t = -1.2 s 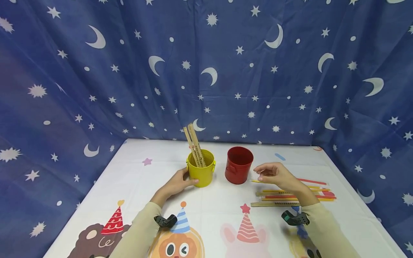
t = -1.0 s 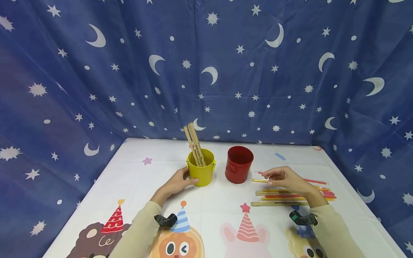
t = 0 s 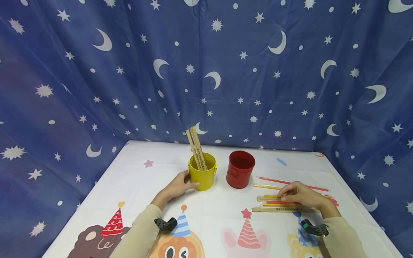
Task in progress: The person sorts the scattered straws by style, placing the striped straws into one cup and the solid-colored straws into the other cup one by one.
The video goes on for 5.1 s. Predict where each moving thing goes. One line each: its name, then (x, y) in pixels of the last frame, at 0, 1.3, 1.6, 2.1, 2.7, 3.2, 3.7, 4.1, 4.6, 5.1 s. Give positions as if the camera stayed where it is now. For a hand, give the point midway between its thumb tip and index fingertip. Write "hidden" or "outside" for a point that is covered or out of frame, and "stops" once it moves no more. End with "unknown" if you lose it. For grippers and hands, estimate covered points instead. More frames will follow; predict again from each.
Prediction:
tan paper-wrapped straw: (288, 199) (289, 197) (289, 198) (289, 193) (286, 186) (286, 177) (291, 171) (295, 167) (284, 159) (267, 150)
right hand: (279, 197) (278, 197) (278, 197) (279, 192) (279, 185) (281, 174) (289, 168) (293, 165) (283, 156) (267, 148)

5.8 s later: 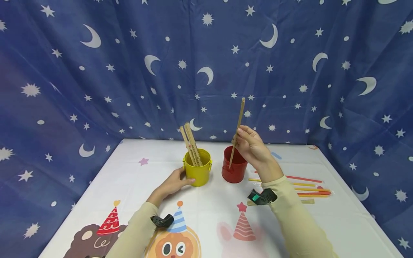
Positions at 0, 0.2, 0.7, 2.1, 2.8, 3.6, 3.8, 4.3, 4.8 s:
tan paper-wrapped straw: (237, 133) (233, 129) (214, 122) (187, 142) (188, 147) stops
right hand: (237, 129) (232, 125) (213, 123) (185, 141) (184, 143) (193, 141) (198, 144) (210, 152) (232, 163)

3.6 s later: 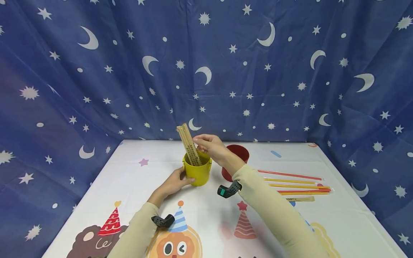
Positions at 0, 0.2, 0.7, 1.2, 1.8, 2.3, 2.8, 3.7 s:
tan paper-wrapped straw: (290, 200) (290, 200) (290, 200) (290, 200) (290, 200) (290, 200) (280, 201) (280, 203)
right hand: (192, 141) (197, 144) (209, 151) (231, 162) (254, 174) (262, 193) (264, 197) (266, 201)

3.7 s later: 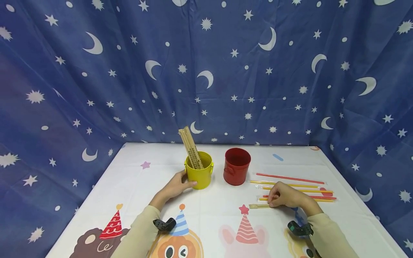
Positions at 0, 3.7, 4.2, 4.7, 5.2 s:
tan paper-wrapped straw: (281, 206) hidden hidden (273, 169) (249, 141)

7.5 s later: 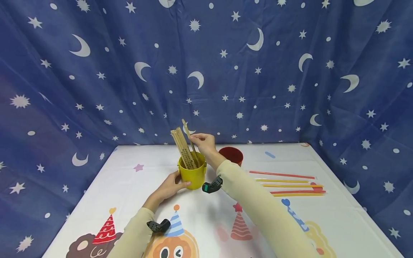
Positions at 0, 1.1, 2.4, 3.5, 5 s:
right hand: (189, 136) (189, 142) (197, 140) (220, 149) (258, 153)

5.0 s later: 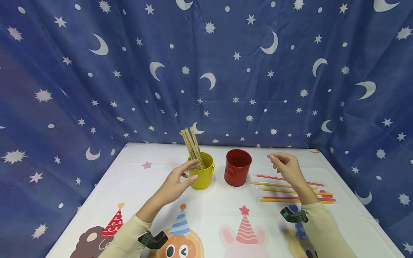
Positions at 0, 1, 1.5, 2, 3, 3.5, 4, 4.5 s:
red straw in clear wrapper: (290, 180) (290, 180) (290, 180) (290, 180) (291, 181) (292, 167) (281, 147) (262, 128)
left hand: (198, 168) (230, 178) (229, 172) (231, 169) (233, 171) stops
right hand: (268, 156) (272, 162) (276, 167) (277, 174) (279, 179) (282, 164) (278, 145) (261, 129)

